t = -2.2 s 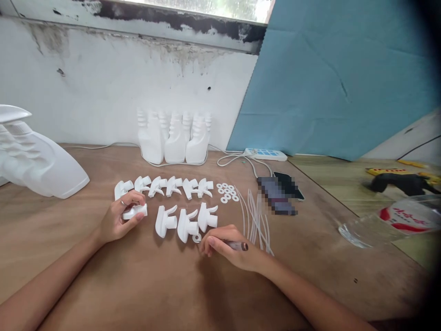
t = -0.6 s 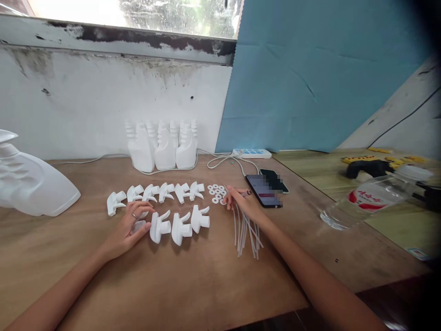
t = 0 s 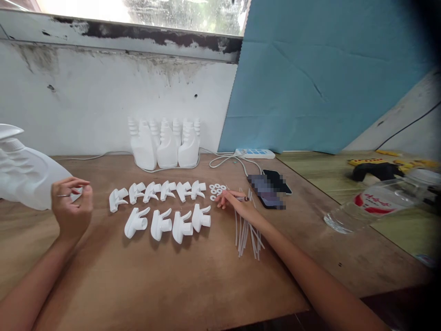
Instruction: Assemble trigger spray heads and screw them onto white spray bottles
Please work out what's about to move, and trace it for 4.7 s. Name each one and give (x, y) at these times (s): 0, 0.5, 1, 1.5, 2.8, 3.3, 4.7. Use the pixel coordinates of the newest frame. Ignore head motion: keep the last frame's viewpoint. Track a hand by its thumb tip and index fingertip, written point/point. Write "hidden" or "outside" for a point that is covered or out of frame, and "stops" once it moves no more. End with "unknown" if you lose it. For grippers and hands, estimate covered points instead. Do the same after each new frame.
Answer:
clear-handled screwdriver: (240, 199) (246, 199) (247, 198) (249, 200) (307, 189) (277, 190) hidden
white trigger spray head: (10, 131) (10, 131) outside (208, 209) (307, 168) (269, 173) (190, 256)
white spray bottle: (40, 179) (40, 179) (46, 179) (147, 197) (143, 142) (191, 152) (182, 151)
thin white dip tube: hidden hidden hidden hidden (307, 89) (236, 128) (244, 227)
left hand: (90, 187)/(89, 184) (54, 188)/(14, 192) (71, 189)/(42, 197) (126, 210)/(130, 216) (131, 149)/(130, 143) (186, 165)/(182, 158) (199, 264)/(212, 268)
right hand: (223, 191)/(221, 205) (227, 188)/(226, 203) (227, 188)/(224, 201) (233, 191)/(220, 200) (292, 167)/(305, 158) (261, 175)/(267, 168) (227, 272)/(210, 259)

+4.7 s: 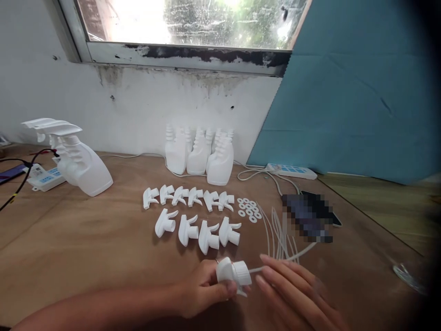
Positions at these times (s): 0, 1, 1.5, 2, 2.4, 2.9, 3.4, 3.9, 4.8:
clear-handled screwdriver: hidden (274, 295) (290, 271) (301, 253) (302, 255) (302, 256) (282, 256) (252, 254) (249, 297)
white trigger spray head: (232, 274) (236, 316) (208, 301) (205, 287) (204, 285) (205, 279) (211, 265) (197, 260) (197, 258)
thin white dip tube: (293, 257) (308, 272) hidden hidden hidden hidden hidden hidden hidden
left hand: (239, 284)/(248, 293) (251, 326)/(223, 326) (217, 293)/(211, 315) (216, 273)/(210, 296) (215, 270)/(211, 296) (211, 262)/(209, 291) (202, 254)/(214, 267) (201, 235)/(201, 258) (202, 235)/(203, 255)
right hand: (270, 303)/(251, 283) outside unknown

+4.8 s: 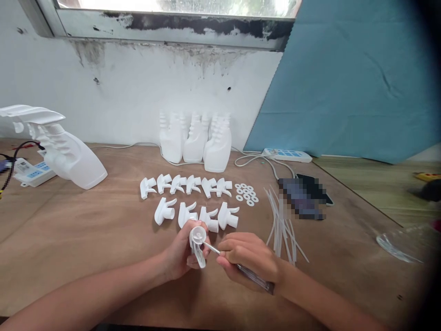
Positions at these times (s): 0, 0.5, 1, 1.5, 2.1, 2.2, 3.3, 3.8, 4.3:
clear-handled screwdriver: (249, 274) (261, 279) (280, 213) (287, 211) (279, 217) (285, 217) (300, 208) (301, 213) (296, 219)
white trigger spray head: (198, 242) (201, 239) (201, 240) (166, 207) (142, 214) (144, 213) stops
white spray bottle: hidden hidden hidden hidden hidden hidden (55, 156) (63, 160) (72, 170)
white ring gasket: (198, 235) (212, 225) (246, 204) stops
left hand: (202, 221)/(204, 239) (199, 215)/(209, 245) (201, 216)/(209, 241) (159, 207)/(174, 204) (144, 214)/(147, 212) (145, 215)/(150, 211) (35, 148)/(67, 147) (51, 152)/(76, 148) (63, 164)/(84, 163)
right hand: (222, 260)/(227, 269) (231, 252)/(218, 243) (257, 204)/(249, 209) (271, 197)/(253, 203) (256, 206)/(247, 209) (260, 204)/(250, 209) (275, 192)/(264, 203) (275, 196)/(263, 206) (269, 203)/(258, 215)

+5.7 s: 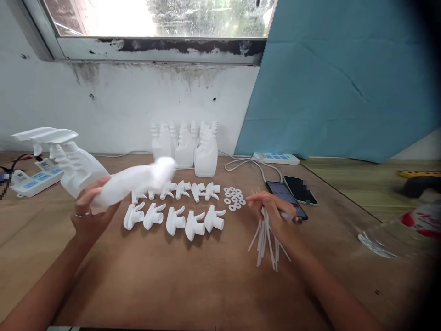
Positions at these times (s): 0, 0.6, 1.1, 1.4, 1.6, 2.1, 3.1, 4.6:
clear-handled screwdriver: (286, 215) (262, 228) (292, 214) (309, 206) (311, 208) (257, 244) hidden (230, 250)
white trigger spray head: (164, 171) (243, 214) (278, 196) (298, 186) (299, 185) (250, 217) (192, 261) (184, 250)
white spray bottle: (118, 187) (177, 201) (150, 154) (183, 154) stops
thin white dip tube: hidden hidden hidden (265, 134) (264, 132) (254, 161) hidden hidden
left hand: (120, 200)/(100, 192) (161, 215)/(165, 207) (138, 154)/(139, 148) (178, 161)/(175, 156) (180, 162)/(177, 157) (214, 217)/(217, 198) (199, 251)/(195, 264) (190, 228)/(186, 247)
right hand: (261, 196)/(246, 201) (231, 218)/(229, 214) unknown

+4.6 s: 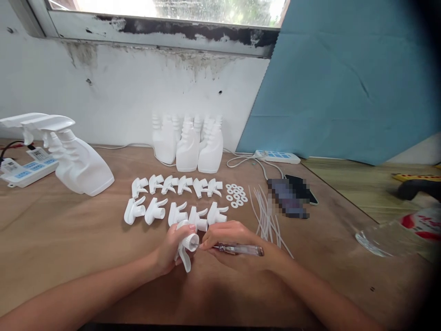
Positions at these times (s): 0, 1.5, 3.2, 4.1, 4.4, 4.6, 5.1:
clear-handled screwdriver: (240, 249) (253, 203) (280, 201) (286, 205) (263, 206) (270, 212) (324, 213)
white trigger spray head: (188, 246) (191, 243) (160, 210) stops
white trigger spray head: (54, 123) (54, 123) (54, 123) (187, 162) (263, 219) (273, 225) (316, 191)
white spray bottle: (88, 167) (88, 167) (88, 167) (133, 179) (185, 194) (193, 201) (139, 168)
white ring gasket: (194, 242) (231, 197) hidden hidden hidden hidden hidden
right hand: (217, 255)/(203, 257) (236, 200)/(230, 199) (257, 198)/(255, 203) (265, 191)/(255, 193) (246, 198)/(231, 200) (237, 207)/(234, 208) (286, 193)/(299, 188)

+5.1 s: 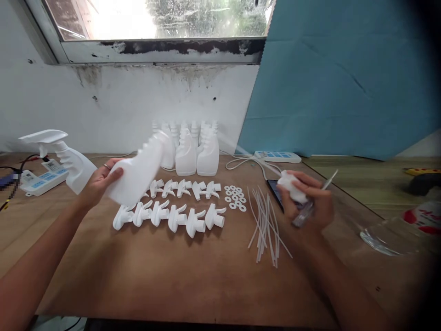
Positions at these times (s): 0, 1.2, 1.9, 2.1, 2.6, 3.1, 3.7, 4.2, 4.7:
clear-handled screwdriver: (308, 208) (258, 208) (243, 231) (249, 227) (286, 206) (235, 224) (229, 246) (219, 264) (223, 266)
white trigger spray head: (291, 187) (228, 210) (187, 237) (188, 244) (190, 232) (182, 235) (182, 238) (177, 230) (178, 230)
white spray bottle: (136, 173) (161, 155) stops
thin white dip tube: (248, 154) (246, 141) (256, 194) (242, 178) hidden hidden hidden hidden hidden
left hand: (125, 170)/(130, 164) (197, 223)/(195, 218) (200, 243)/(199, 243) (193, 248)/(200, 244) (192, 231)/(195, 231) (191, 221)/(193, 236) (195, 227)/(196, 236) (187, 218)/(188, 231) (183, 215)/(187, 225)
right hand: (274, 191)/(284, 186) (239, 201)/(239, 192) (223, 221)/(217, 226) (233, 210)/(230, 221) (282, 210)/(278, 205) (212, 225)/(210, 225) (204, 245)/(214, 250) (199, 257)/(203, 266) (204, 247)/(193, 241)

